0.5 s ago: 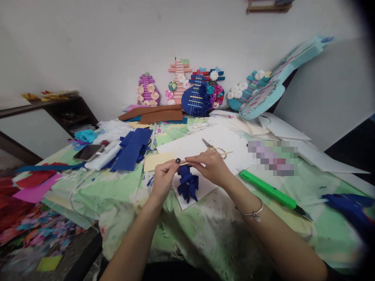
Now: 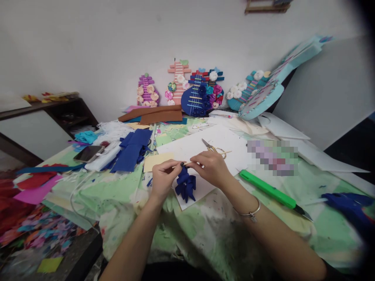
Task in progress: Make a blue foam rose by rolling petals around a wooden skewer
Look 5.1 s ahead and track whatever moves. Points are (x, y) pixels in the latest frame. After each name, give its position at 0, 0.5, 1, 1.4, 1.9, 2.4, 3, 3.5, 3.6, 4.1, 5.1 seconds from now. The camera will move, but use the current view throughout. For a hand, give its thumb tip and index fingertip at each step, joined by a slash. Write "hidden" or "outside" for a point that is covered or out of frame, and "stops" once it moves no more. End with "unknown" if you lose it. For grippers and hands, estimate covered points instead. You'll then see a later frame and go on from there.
blue foam petal strip: (186, 183) (189, 178) (187, 182) (188, 179) (190, 178) (192, 178) (190, 176) (191, 173) (191, 172) (194, 170) (195, 173)
wooden skewer: (205, 158) (209, 154) (210, 152) (208, 154) (206, 157) (208, 155) (209, 153) (213, 149) (213, 149) (210, 136) (214, 142)
left hand: (183, 164)/(185, 164) (184, 162)/(186, 158) (185, 161)/(185, 159) (185, 162)/(184, 157) (188, 167)/(184, 162) (190, 168)/(187, 157) (187, 160)/(187, 159) (191, 168)/(191, 162) (191, 167)/(192, 161) (190, 159)/(185, 153) (191, 165)/(189, 161)
right hand: (188, 163)/(191, 163) (195, 158)/(191, 159) (197, 157)/(189, 159) (194, 158)/(190, 160) (189, 161)/(194, 165) (191, 160)/(195, 164) (190, 162)/(195, 162) (192, 160)/(196, 161) (193, 159)/(195, 160) (193, 157)/(191, 158) (192, 161)/(193, 160)

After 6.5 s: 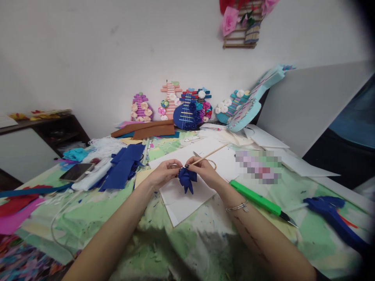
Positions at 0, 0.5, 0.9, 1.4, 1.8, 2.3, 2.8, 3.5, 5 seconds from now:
wooden skewer: (205, 157) (205, 157) (205, 157) (206, 159) (205, 164) (205, 165) (204, 164) (205, 164) (206, 160)

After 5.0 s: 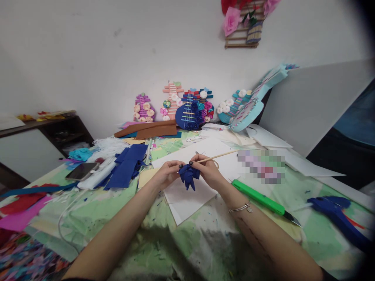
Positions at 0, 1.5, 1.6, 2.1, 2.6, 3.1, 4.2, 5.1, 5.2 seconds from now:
right hand: (191, 163)/(191, 164) (192, 167)/(190, 166) (192, 167)/(190, 166) (192, 167)/(190, 165) (193, 168)/(190, 165) stops

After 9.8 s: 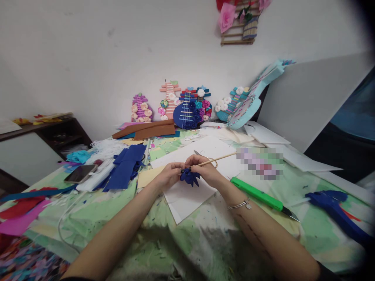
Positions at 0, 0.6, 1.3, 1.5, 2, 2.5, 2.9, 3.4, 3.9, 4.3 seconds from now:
blue foam petal strip: (189, 176) (190, 176) (190, 176) (189, 175) (185, 170) (186, 170) (185, 166) (188, 163) (189, 161) (189, 172)
wooden skewer: (210, 161) (210, 161) (209, 161) (209, 161) (211, 154) (211, 152) (210, 150) (200, 150) (200, 153) (194, 151)
left hand: (186, 171)/(188, 170) (186, 171)/(187, 170) (186, 171)/(188, 169) (186, 170)/(188, 168) (180, 163)/(181, 163) (182, 167)/(183, 164) (180, 164)/(181, 161) (181, 166)/(182, 158) (182, 163)/(180, 160) (186, 167)/(184, 167)
right hand: (191, 170)/(188, 166) (191, 170)/(187, 166) (191, 170)/(187, 164) (190, 169)/(187, 163) (190, 160)/(193, 160) (195, 155)/(197, 156) (203, 153)/(203, 155) (194, 162)/(194, 160) (197, 166)/(196, 163) (192, 161)/(190, 160)

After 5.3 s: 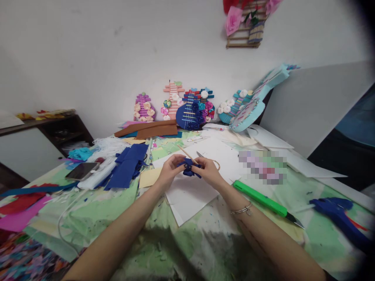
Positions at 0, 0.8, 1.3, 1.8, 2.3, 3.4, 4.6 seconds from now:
blue foam petal strip: (190, 167) (192, 173) (191, 172) (192, 174) (190, 178) (190, 177) (188, 175)
left hand: (188, 166)/(186, 158) (189, 169)/(187, 165) (188, 169)/(188, 164) (189, 171)/(189, 167) (191, 171)/(191, 165) (192, 171)/(188, 167) (190, 170)/(187, 168)

